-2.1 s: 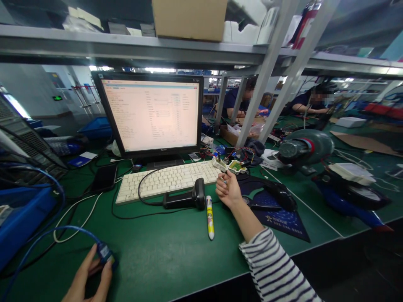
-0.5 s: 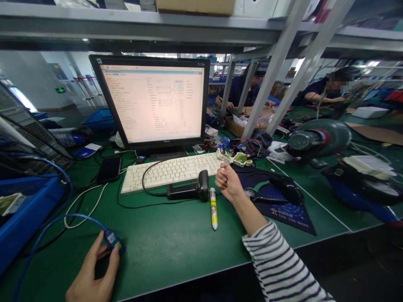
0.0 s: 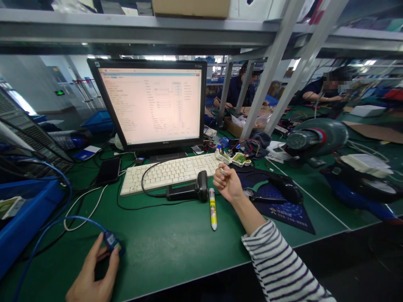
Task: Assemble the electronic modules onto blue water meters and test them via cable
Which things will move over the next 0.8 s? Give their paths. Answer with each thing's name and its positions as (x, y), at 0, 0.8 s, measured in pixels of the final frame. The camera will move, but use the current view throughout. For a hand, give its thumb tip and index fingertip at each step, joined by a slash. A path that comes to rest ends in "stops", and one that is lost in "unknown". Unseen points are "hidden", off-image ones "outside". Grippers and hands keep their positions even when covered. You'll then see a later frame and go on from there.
right hand: (224, 171)/(223, 168) (215, 170)/(218, 168)

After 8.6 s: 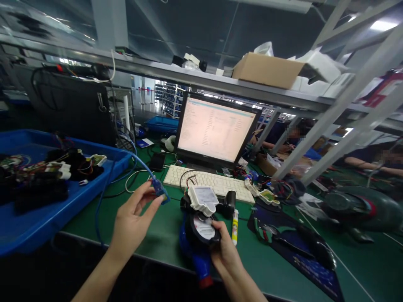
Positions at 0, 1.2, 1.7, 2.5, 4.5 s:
blue test cable with connector: (159, 189) (193, 181) (192, 183) (191, 184) (174, 182)
black computer mouse: (320, 250) (320, 250) (316, 234) (309, 239) (316, 239)
left hand: (161, 201)/(153, 184) (189, 189)/(188, 171) (187, 195)/(185, 177) (185, 195)/(188, 178) (173, 193)/(168, 176)

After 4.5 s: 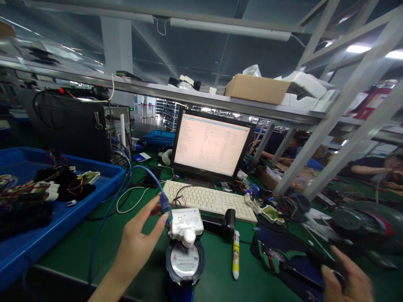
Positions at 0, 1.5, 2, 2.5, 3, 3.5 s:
blue test cable with connector: (165, 205) (148, 229) stops
blue water meter: (184, 264) (164, 273) (157, 264) (164, 271) (135, 268) (150, 256)
white electronic module with black battery box: (186, 224) (221, 270) (223, 267) stops
green-handled cutting pliers: (281, 262) (281, 262) (277, 259) (225, 272) (288, 262) (288, 262)
black computer mouse: (331, 270) (337, 279) stops
left hand: (165, 216)/(160, 196) (161, 273)/(148, 244) (162, 284)/(149, 231) (163, 290)/(149, 232) (128, 268)/(126, 247) (130, 244)/(142, 235)
right hand: (324, 267)/(331, 246) (216, 301)/outside (300, 275)/(299, 271) outside/(260, 297) (281, 293)/(289, 264) (137, 287)/(158, 218)

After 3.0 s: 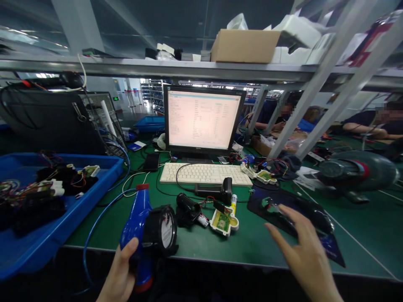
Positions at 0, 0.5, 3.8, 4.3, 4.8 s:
blue water meter: (148, 233) (158, 223) hidden hidden (205, 219)
white electronic module with wires and blue battery: (248, 170) (248, 170) (248, 170) (245, 163) (261, 154)
left hand: (141, 233)/(137, 221) (140, 218)/(150, 210) unknown
right hand: (269, 229)/(276, 210) (152, 245)/(159, 193) (275, 207)/(272, 195) (237, 158)/(241, 157) (257, 132)/(262, 140)

